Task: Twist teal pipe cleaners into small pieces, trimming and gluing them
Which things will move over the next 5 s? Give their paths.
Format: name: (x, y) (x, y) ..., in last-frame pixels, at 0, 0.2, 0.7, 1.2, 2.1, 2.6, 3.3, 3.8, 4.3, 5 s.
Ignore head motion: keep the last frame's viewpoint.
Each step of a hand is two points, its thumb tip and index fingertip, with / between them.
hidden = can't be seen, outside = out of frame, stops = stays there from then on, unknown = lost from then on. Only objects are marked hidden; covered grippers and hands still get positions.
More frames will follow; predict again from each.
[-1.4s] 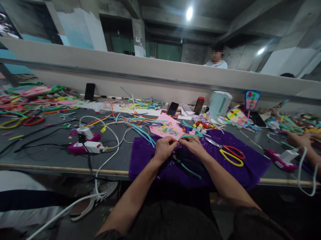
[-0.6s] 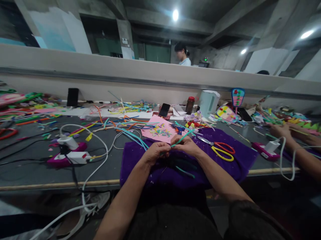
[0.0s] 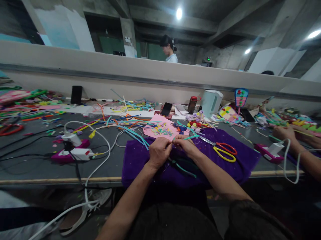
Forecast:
twisted teal pipe cleaner: (187, 139) (186, 139) (179, 135) (178, 132) (181, 136) (180, 134) (180, 134) (176, 133) (180, 137) (179, 133)
left hand: (171, 144)/(172, 146) (171, 144)/(171, 146) (172, 145)/(170, 148) (172, 146)/(173, 147) (173, 147)/(171, 150) (172, 145)/(173, 144) (172, 146)/(170, 149) (172, 145)/(173, 145) (172, 148)/(169, 152) (173, 146)/(174, 147)
right hand: (174, 141)/(175, 144) (173, 142)/(174, 143) (174, 146)/(171, 145) (174, 142)/(177, 146) (175, 146)/(176, 145) (174, 141)/(175, 142) (175, 145)/(176, 147) (174, 142)/(178, 146) (175, 150)/(172, 145) (173, 141)/(176, 144)

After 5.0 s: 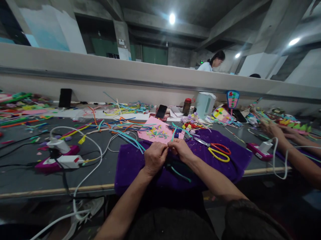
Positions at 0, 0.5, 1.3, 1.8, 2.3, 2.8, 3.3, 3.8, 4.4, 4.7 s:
twisted teal pipe cleaner: (174, 136) (171, 147) (171, 152) (173, 152) (162, 136) (165, 142) (168, 151) (170, 151) (175, 125) (174, 125)
left hand: (168, 149)/(169, 150) (165, 149)/(164, 152) (171, 155)/(171, 156) (168, 152)/(169, 154) (159, 140)/(158, 135) (161, 134)/(160, 134) (162, 135)/(161, 137) (159, 134)/(158, 136) (167, 143)/(167, 142) (170, 150)/(171, 150)
right hand: (168, 144)/(171, 147) (171, 148)/(169, 143) (175, 154)/(175, 156) (173, 148)/(175, 153) (169, 140)/(168, 142) (165, 142)/(165, 144) (162, 142)/(166, 145) (162, 144)/(165, 148) (180, 127)/(180, 126) (182, 129)/(181, 128)

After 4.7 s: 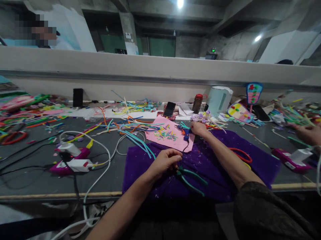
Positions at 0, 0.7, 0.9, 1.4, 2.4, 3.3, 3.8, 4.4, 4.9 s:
bunch of teal pipe cleaners: hidden hidden hidden hidden hidden hidden hidden (149, 107) (137, 130)
left hand: (181, 158)/(182, 156) (167, 139)/(168, 137) (167, 143)/(170, 141) (165, 139)/(167, 138) (143, 131)/(144, 130) (149, 133)/(152, 133) (148, 141)/(148, 142) (147, 134)/(148, 135) (144, 131)/(145, 133)
right hand: (193, 129)/(192, 128) (191, 126)/(191, 127) (189, 127)/(190, 128) (183, 127)/(183, 128) (150, 149)/(155, 148) (152, 139)/(153, 141) (151, 127)/(153, 127) (153, 122)/(157, 124) (146, 127)/(149, 130)

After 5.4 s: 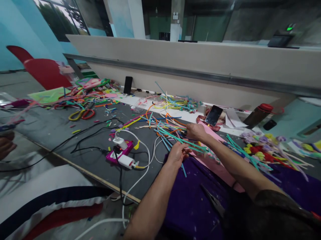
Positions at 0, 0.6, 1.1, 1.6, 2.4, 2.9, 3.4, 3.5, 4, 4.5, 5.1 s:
bunch of teal pipe cleaners: (178, 139) (180, 139) (178, 138) (179, 137) (178, 133) (178, 134) (191, 130) (191, 130) (191, 138) (200, 144) (196, 143)
yellow pipe cleaner: hidden (184, 118) (174, 124) (174, 131) (174, 107) hidden hidden hidden hidden hidden hidden
bunch of light blue pipe cleaners: (167, 143) (167, 143) (167, 143) (167, 143) (167, 143) (167, 143) (167, 143) (167, 143) (167, 143) (166, 141) (168, 127)
left hand: (189, 144)/(187, 141) (186, 139)/(188, 141) (186, 138)/(187, 139) (186, 138)/(187, 141) (188, 139)/(190, 143) (187, 140)/(190, 143) (199, 149)/(197, 157) (198, 149)/(199, 155) (197, 146)/(199, 150) (207, 159)/(209, 163) (202, 151)/(205, 156)
right hand: (189, 130)/(189, 130) (196, 129)/(197, 132) (192, 136)/(194, 139) (189, 142)/(191, 145) (186, 116)/(186, 116) (170, 127)/(170, 129) (175, 106)/(176, 110) (174, 102)/(173, 105) (184, 130)/(185, 130) (168, 150)/(173, 153) (177, 124)/(178, 123)

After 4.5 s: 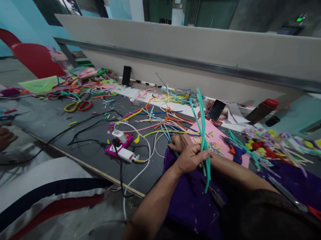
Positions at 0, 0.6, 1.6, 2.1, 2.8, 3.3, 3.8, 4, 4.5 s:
long teal pipe cleaner: hidden hidden (195, 126) (241, 123) (235, 126) (221, 132) (225, 129) stops
bunch of teal pipe cleaners: (204, 139) (199, 137) (194, 128) (189, 132) (188, 135) stops
bunch of light blue pipe cleaners: (168, 135) (169, 121) (179, 119) stops
left hand: (211, 154)/(212, 158) (205, 145)/(208, 151) (214, 152)/(211, 153) (195, 138)/(194, 138) (189, 141)/(184, 133) (216, 147)/(216, 146) (219, 144)/(218, 144) (217, 141)/(218, 138) (220, 144)/(217, 143)
right hand: (169, 144)/(173, 147) (179, 117)/(179, 117) (216, 158)/(216, 163) (246, 151)/(242, 154) (243, 151)/(240, 154) (236, 152)/(234, 155) stops

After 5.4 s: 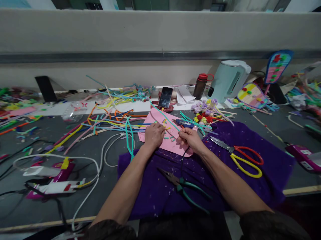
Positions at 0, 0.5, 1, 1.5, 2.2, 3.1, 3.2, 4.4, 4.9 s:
long teal pipe cleaner: (166, 117) (166, 117) (165, 116) (157, 114) (149, 121) (117, 128) (117, 128) (129, 121) (131, 122)
left hand: (167, 131)/(167, 129) (168, 134)/(169, 133) (165, 128)/(166, 126) (175, 131)/(175, 132) (172, 136)/(170, 136) (143, 125)/(142, 128) (141, 125)/(140, 127) (152, 128)/(149, 129) (152, 128)/(150, 129)
right hand: (179, 133)/(180, 135) (179, 133)/(180, 135) (180, 132)/(180, 135) (178, 134)/(178, 136) (178, 140)/(177, 141) (192, 211)/(185, 182) (196, 210)/(186, 184) (239, 160)/(235, 152) (248, 159)/(240, 144)

